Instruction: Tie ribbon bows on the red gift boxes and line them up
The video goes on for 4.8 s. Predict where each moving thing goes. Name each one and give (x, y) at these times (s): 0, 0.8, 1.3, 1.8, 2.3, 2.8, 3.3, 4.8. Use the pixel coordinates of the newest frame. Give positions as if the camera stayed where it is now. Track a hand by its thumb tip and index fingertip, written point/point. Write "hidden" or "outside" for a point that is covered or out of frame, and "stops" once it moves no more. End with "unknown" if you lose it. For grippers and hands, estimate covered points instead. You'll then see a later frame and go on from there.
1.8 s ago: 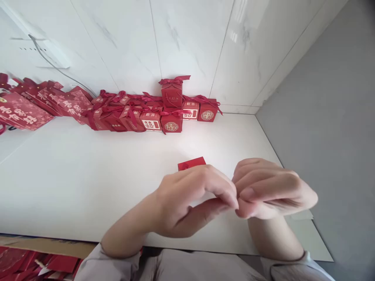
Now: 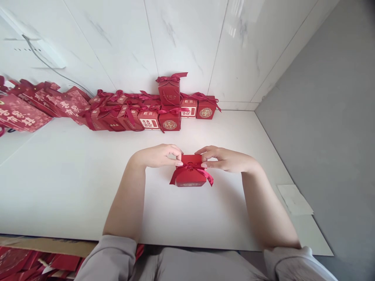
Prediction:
left hand: (184, 164)/(179, 167) (185, 159)/(179, 164) (182, 161)/(178, 167) (180, 159)/(174, 164) (180, 158)/(173, 163) (184, 153)/(180, 162) unknown
right hand: (202, 166)/(198, 169) (204, 160)/(203, 166) (204, 166)/(201, 169) (201, 162)/(206, 168) (201, 162)/(204, 167) (202, 150)/(199, 150) (205, 174)/(206, 181) (201, 178)/(205, 162)

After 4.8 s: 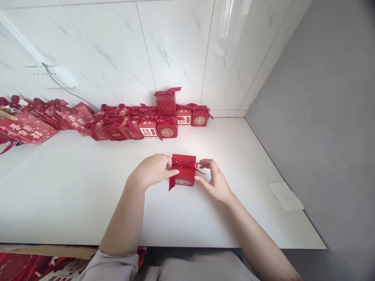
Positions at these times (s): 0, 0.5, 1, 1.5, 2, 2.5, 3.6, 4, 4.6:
red gift box with gold emblem and ribbon bow: (183, 170) (183, 174) (183, 173) (183, 171) (188, 166) (185, 156) (179, 159) (183, 158) (177, 150)
left hand: (179, 170)/(169, 173) (184, 165)/(183, 165) (172, 175)/(163, 170) (175, 190)/(175, 197) (171, 193)/(169, 191) (180, 168)/(178, 146) (175, 168)/(171, 146) unknown
right hand: (197, 178)/(199, 163) (193, 187)/(189, 187) (200, 185)/(200, 175) (191, 187)/(190, 155) (192, 180)/(194, 154) (190, 170)/(196, 142) (187, 172)/(191, 144) (189, 170)/(191, 145) (188, 165)/(190, 147)

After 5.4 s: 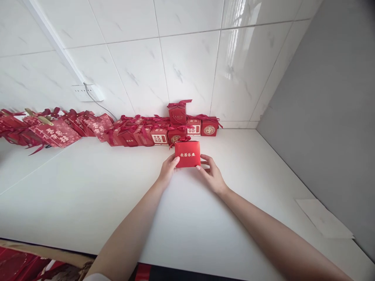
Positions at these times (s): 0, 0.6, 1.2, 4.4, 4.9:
red gift box with gold emblem and ribbon bow: (187, 154) (193, 152) (184, 149) (179, 151) (177, 150)
left hand: (178, 157)/(182, 152) (183, 160)/(183, 153) (173, 154)/(181, 154) (173, 153)/(175, 151) (171, 153)/(174, 151)
right hand: (199, 166)/(200, 156) (197, 167)/(207, 152) (196, 172)/(200, 154) unknown

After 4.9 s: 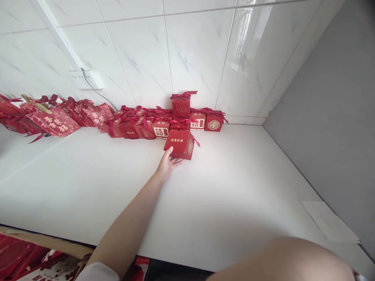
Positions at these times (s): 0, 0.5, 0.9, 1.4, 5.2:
red gift box with gold emblem and ribbon bow: (180, 144) (179, 144) (183, 158) (181, 160) hidden
left hand: (173, 147)/(176, 145) (178, 153)/(178, 145) (172, 163)/(177, 147) (162, 144)/(164, 144) unknown

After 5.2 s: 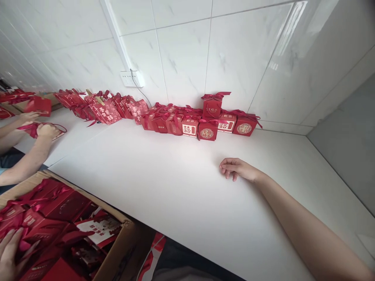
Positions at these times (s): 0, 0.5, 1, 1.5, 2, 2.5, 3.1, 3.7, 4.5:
red gift box with gold emblem, ribbon and cord handle: (207, 130) (207, 130) (207, 130) (207, 127) (209, 128) (207, 139) (214, 160) (222, 171) (221, 176)
right hand: (222, 167)/(222, 169) (222, 166)/(221, 168) (222, 167)/(221, 167) (221, 153)/(220, 148) (211, 138)/(216, 128) (233, 137)/(227, 135) (239, 140)/(231, 144) (243, 149)/(243, 161) (245, 175)/(253, 177)

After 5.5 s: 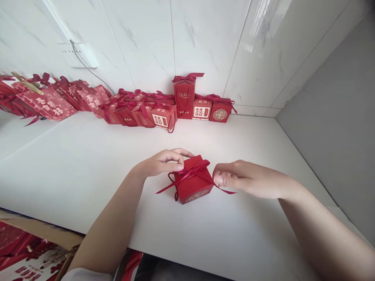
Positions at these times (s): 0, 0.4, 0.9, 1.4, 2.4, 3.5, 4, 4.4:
red gift box with gold emblem, ribbon and cord handle: (193, 180) (191, 180) (188, 182) (187, 184) (186, 184) (191, 186) (191, 188) (193, 189)
left hand: (185, 169)/(178, 174) (186, 165)/(177, 173) (184, 168)/(176, 175) (180, 174)/(168, 172) (184, 170)/(174, 174) (185, 188)/(177, 177) (189, 191)/(172, 179) (184, 198)/(184, 175)
right hand: (215, 182)/(220, 188) (209, 189)/(226, 196) (209, 197)/(216, 213) (211, 198)/(224, 216) (206, 195)/(215, 207) (215, 199)/(226, 206) (218, 201)/(230, 208) (213, 177)/(212, 176)

